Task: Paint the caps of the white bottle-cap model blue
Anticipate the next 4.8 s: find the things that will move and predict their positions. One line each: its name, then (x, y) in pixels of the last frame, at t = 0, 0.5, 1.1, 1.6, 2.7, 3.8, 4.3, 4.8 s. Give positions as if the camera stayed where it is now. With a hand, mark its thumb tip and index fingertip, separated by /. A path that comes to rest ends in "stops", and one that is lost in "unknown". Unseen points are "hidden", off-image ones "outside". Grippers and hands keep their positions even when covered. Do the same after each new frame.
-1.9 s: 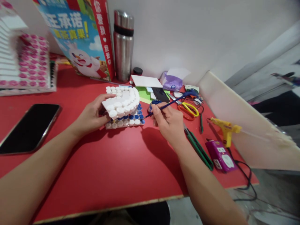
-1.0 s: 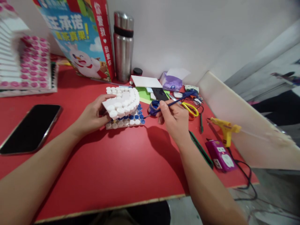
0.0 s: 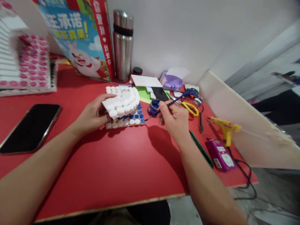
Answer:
blue paintbrush: (170, 105) (169, 104) (174, 104) (169, 105) hidden hidden hidden (184, 95)

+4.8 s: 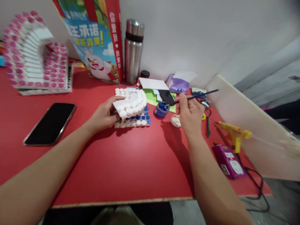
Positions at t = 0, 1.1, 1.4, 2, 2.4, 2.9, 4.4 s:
blue paintbrush: (191, 98) (194, 101) (184, 104) (172, 110) (174, 110) (177, 109) (178, 110)
right hand: (183, 91)/(175, 102) (193, 89)/(185, 100) (181, 92)/(175, 105) (167, 102)/(164, 112) (168, 102)/(165, 111) (170, 102)/(166, 111) (167, 103)/(163, 113)

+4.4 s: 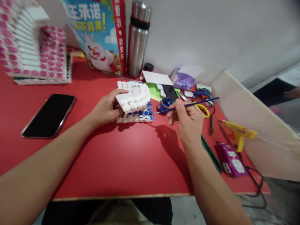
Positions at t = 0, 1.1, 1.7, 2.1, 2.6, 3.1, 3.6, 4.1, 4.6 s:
blue paintbrush: (185, 106) (179, 108) (177, 109) (174, 110) (174, 109) (176, 107) (173, 107) (169, 106) (168, 107)
right hand: (174, 99)/(169, 109) (170, 101)/(166, 112) (169, 101)/(165, 111) (162, 104)/(159, 114) (165, 102)/(161, 112) (163, 102)/(159, 112) (165, 100)/(162, 109) (160, 100)/(161, 108) (159, 101)/(159, 108)

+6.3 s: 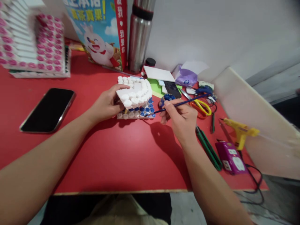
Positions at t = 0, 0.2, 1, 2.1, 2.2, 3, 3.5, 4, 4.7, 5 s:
blue paintbrush: (175, 106) (176, 105) (175, 105) (174, 106) (176, 106) (174, 106) (175, 108) (171, 110) (173, 107) (171, 103)
right hand: (163, 99)/(163, 108) (162, 100)/(163, 108) (162, 100)/(163, 108) (161, 102)/(160, 109) (160, 102)/(160, 108) (157, 105)/(156, 111) (159, 107)/(157, 112) (156, 107)/(154, 113) (158, 105)/(156, 111) (165, 95)/(165, 104)

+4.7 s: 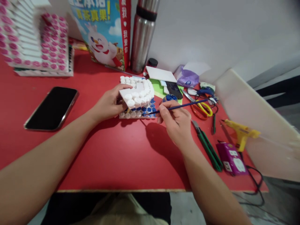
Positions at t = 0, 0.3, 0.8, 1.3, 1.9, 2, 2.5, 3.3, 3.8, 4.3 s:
right hand: (161, 105)/(159, 111) (168, 95)/(168, 104) (167, 96)/(167, 105) (167, 97)/(167, 107) (162, 100)/(161, 109) (161, 100)/(160, 109) (159, 102)/(158, 110) stops

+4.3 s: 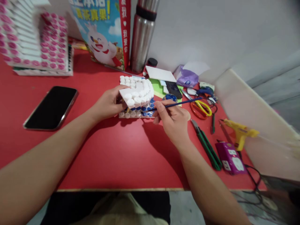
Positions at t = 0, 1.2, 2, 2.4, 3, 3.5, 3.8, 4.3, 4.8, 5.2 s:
blue paintbrush: (172, 104) (177, 106) (178, 106) (178, 107) (177, 107) (177, 107) (187, 105) (182, 106) (185, 106) (180, 106)
right hand: (157, 102)/(156, 111) (161, 103)/(158, 112) (165, 101)/(162, 111) (164, 102)/(161, 113) (163, 102)/(161, 113) (162, 102)/(160, 113) (170, 99)/(166, 110) (167, 102)/(165, 113) stops

